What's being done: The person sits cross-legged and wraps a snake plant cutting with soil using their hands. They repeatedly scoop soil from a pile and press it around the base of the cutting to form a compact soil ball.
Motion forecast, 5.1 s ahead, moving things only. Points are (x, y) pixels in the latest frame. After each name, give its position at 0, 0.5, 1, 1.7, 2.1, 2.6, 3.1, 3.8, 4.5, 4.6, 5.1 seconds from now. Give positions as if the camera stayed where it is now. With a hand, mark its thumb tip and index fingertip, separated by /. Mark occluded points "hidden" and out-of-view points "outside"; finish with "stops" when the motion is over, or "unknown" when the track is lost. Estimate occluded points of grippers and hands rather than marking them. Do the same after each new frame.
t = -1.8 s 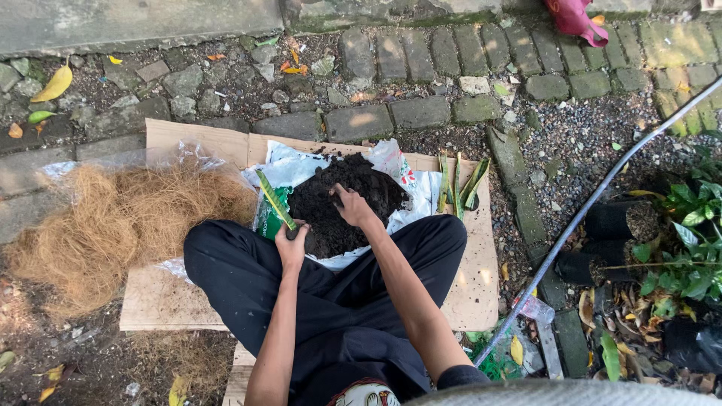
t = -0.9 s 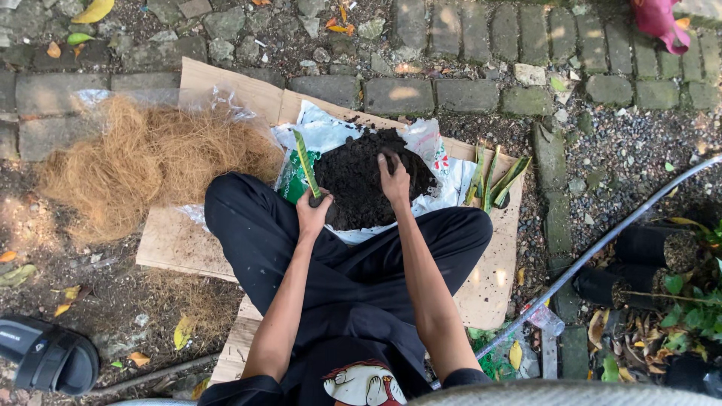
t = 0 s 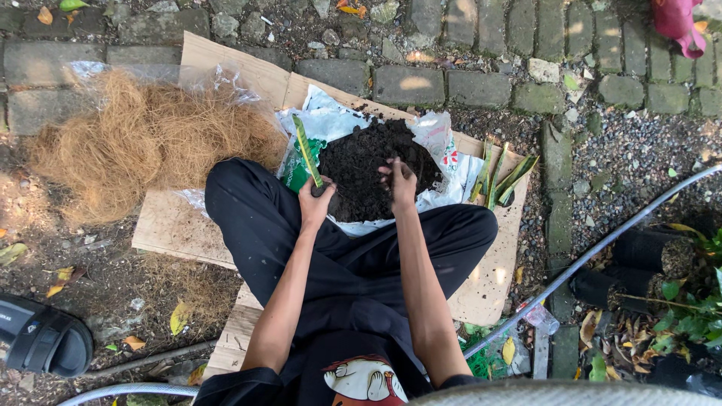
snake plant cutting with soil ball: (312, 167) (315, 168) (335, 162) (384, 168) (395, 192) (352, 172) (290, 169) (290, 171) (294, 173) (297, 176) (308, 181)
left hand: (333, 185)/(328, 182) (342, 191)/(331, 182) (357, 173)/(349, 164) (393, 179)/(380, 169) (392, 192)/(386, 191) (365, 172)/(363, 177) (303, 166)/(305, 171) (296, 173)/(312, 178) (302, 176)/(311, 179) (305, 180)/(314, 181) (315, 184)/(324, 183)
right hand: (397, 156)/(387, 160) (390, 172)/(388, 165) (372, 181)/(365, 167) (396, 170)/(369, 162) (392, 180)/(369, 182) (398, 173)/(368, 166) (354, 201)/(378, 167) (349, 187)/(375, 169) (370, 184)/(381, 162) (381, 179)/(389, 156) (390, 163)/(397, 163)

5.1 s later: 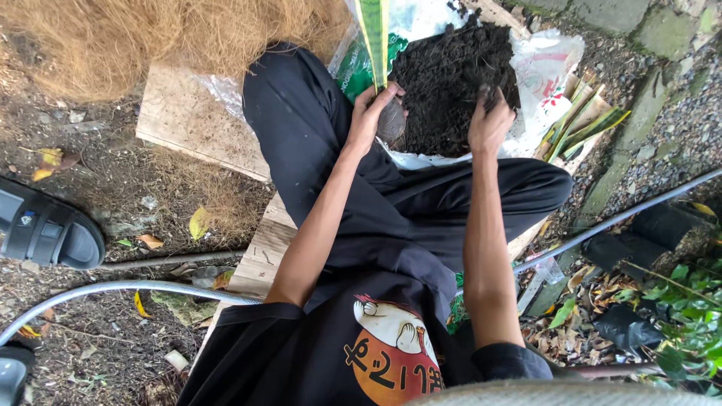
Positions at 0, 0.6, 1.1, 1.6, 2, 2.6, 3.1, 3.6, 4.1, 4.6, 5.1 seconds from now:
right hand: (484, 88)/(489, 89) (466, 94)/(472, 90) (461, 105)/(464, 80) (459, 87)/(467, 88) (473, 88)/(474, 74) (426, 134)/(473, 93) (425, 130)/(464, 94) (449, 123)/(461, 95) (464, 121)/(477, 93) (465, 109)/(475, 101) (462, 105)/(466, 98)

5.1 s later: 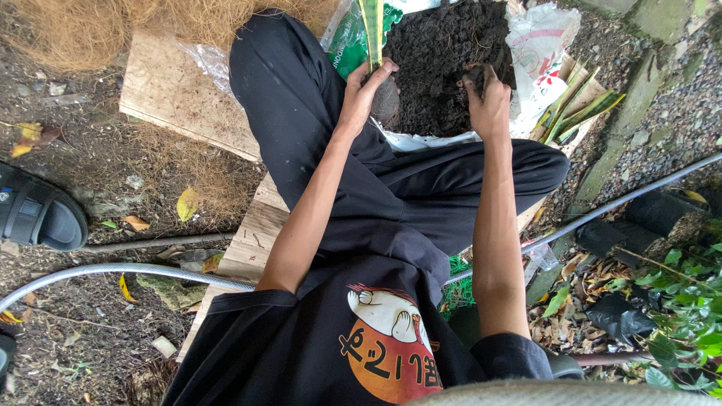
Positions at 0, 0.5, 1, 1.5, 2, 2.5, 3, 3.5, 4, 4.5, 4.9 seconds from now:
snake plant cutting with soil ball: (376, 60) (376, 61) (372, 65) (379, 65) (422, 56) (423, 64) (454, 93) (456, 91) (436, 55) (430, 89) (413, 75)
left hand: (386, 67)/(393, 63) (387, 67)/(394, 63) (388, 78)/(391, 72) (393, 79)/(398, 67) (435, 69)/(437, 54) (443, 70)/(434, 77) (468, 102)/(461, 86) (484, 95)/(475, 90) (466, 58)/(460, 53) (481, 98)/(465, 103) (445, 74)/(447, 67)
right hand: (467, 76)/(472, 68) (453, 83)/(473, 80) (464, 80)/(465, 70) (466, 80)/(460, 71) (459, 86)/(452, 56) (480, 92)/(463, 60) (459, 100)/(439, 78) (468, 113)/(445, 89) (488, 91)/(463, 60) (479, 101)/(431, 78) (498, 107)/(460, 83)

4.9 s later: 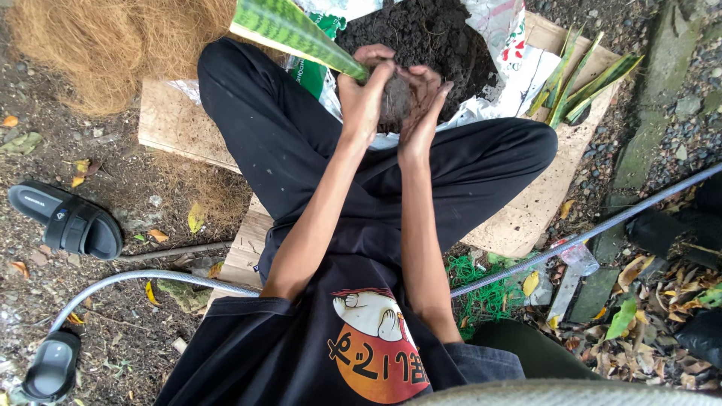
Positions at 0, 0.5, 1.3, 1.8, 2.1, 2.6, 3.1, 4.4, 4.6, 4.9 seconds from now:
snake plant cutting with soil ball: (359, 72) (375, 82) (392, 97) (321, 75) (324, 77) (327, 72) (331, 72) (337, 71) stops
left hand: (390, 64)/(390, 57) (410, 68)/(411, 60) (400, 99)/(386, 78) (349, 82)/(338, 76) (352, 85)/(340, 75) (355, 77)/(342, 68) (356, 74)/(344, 66) (362, 74)/(351, 66) stops
right hand: (454, 86)/(415, 70) (476, 78)/(434, 61) (431, 101)/(407, 83) (372, 93)/(423, 34) (373, 88)/(405, 29) (424, 90)/(421, 56) (437, 71)/(440, 43) (414, 67)/(414, 26) (421, 70)/(423, 32) (423, 68)/(426, 41)

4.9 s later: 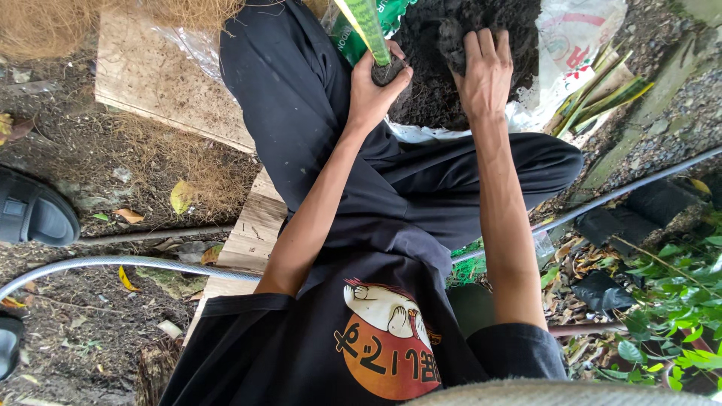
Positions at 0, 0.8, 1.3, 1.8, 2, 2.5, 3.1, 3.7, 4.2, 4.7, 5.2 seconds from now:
snake plant cutting with soil ball: (382, 58) (380, 60) (380, 62) (381, 62) (381, 62) (381, 64) (380, 65) (379, 66) (380, 63) (370, 59) (363, 54)
left hand: (409, 69)/(400, 57) (405, 71)/(397, 60) (405, 75)/(396, 64) (407, 76)/(397, 64) (407, 77)/(397, 65) (407, 77)/(398, 65) (406, 77)/(397, 64) (404, 79)/(395, 67) (403, 79)/(396, 66) (406, 78)/(390, 58) (393, 81)/(382, 56)
right hand: (452, 70)/(469, 45) (465, 73)/(470, 36) (466, 62)/(489, 48) (472, 65)/(481, 39) (472, 56)/(483, 38) (475, 50)/(479, 37) (486, 50)/(484, 46) (501, 65)/(507, 32) (499, 64)/(505, 35) (420, 91)/(439, 57) (430, 83)/(424, 69)

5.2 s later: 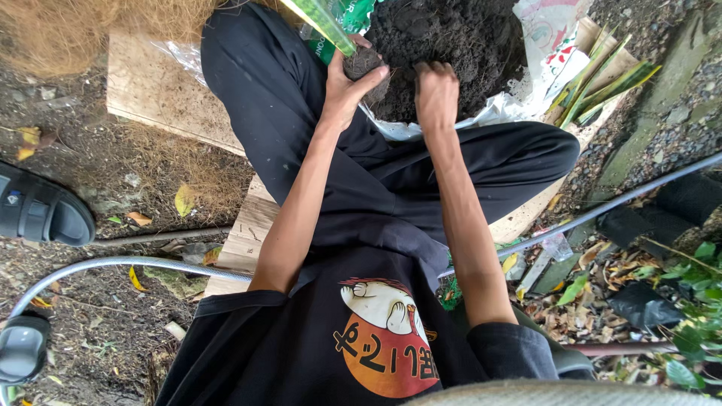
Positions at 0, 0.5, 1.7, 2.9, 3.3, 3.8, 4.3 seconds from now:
snake plant cutting with soil ball: (350, 50) (376, 47) (394, 68) (409, 78) (425, 98) (398, 56) (398, 76)
left hand: (383, 73)/(369, 49) (399, 62)/(398, 35) (430, 68)/(426, 67) (442, 82)/(434, 71) (440, 97)/(431, 93) (405, 49)/(405, 38) (434, 77)/(421, 80)
right hand: (428, 73)/(421, 60) (419, 77)/(419, 51) (456, 82)/(440, 41) (444, 89)/(417, 71) (430, 81)/(401, 70) (466, 77)/(432, 56) (467, 76)/(419, 74)

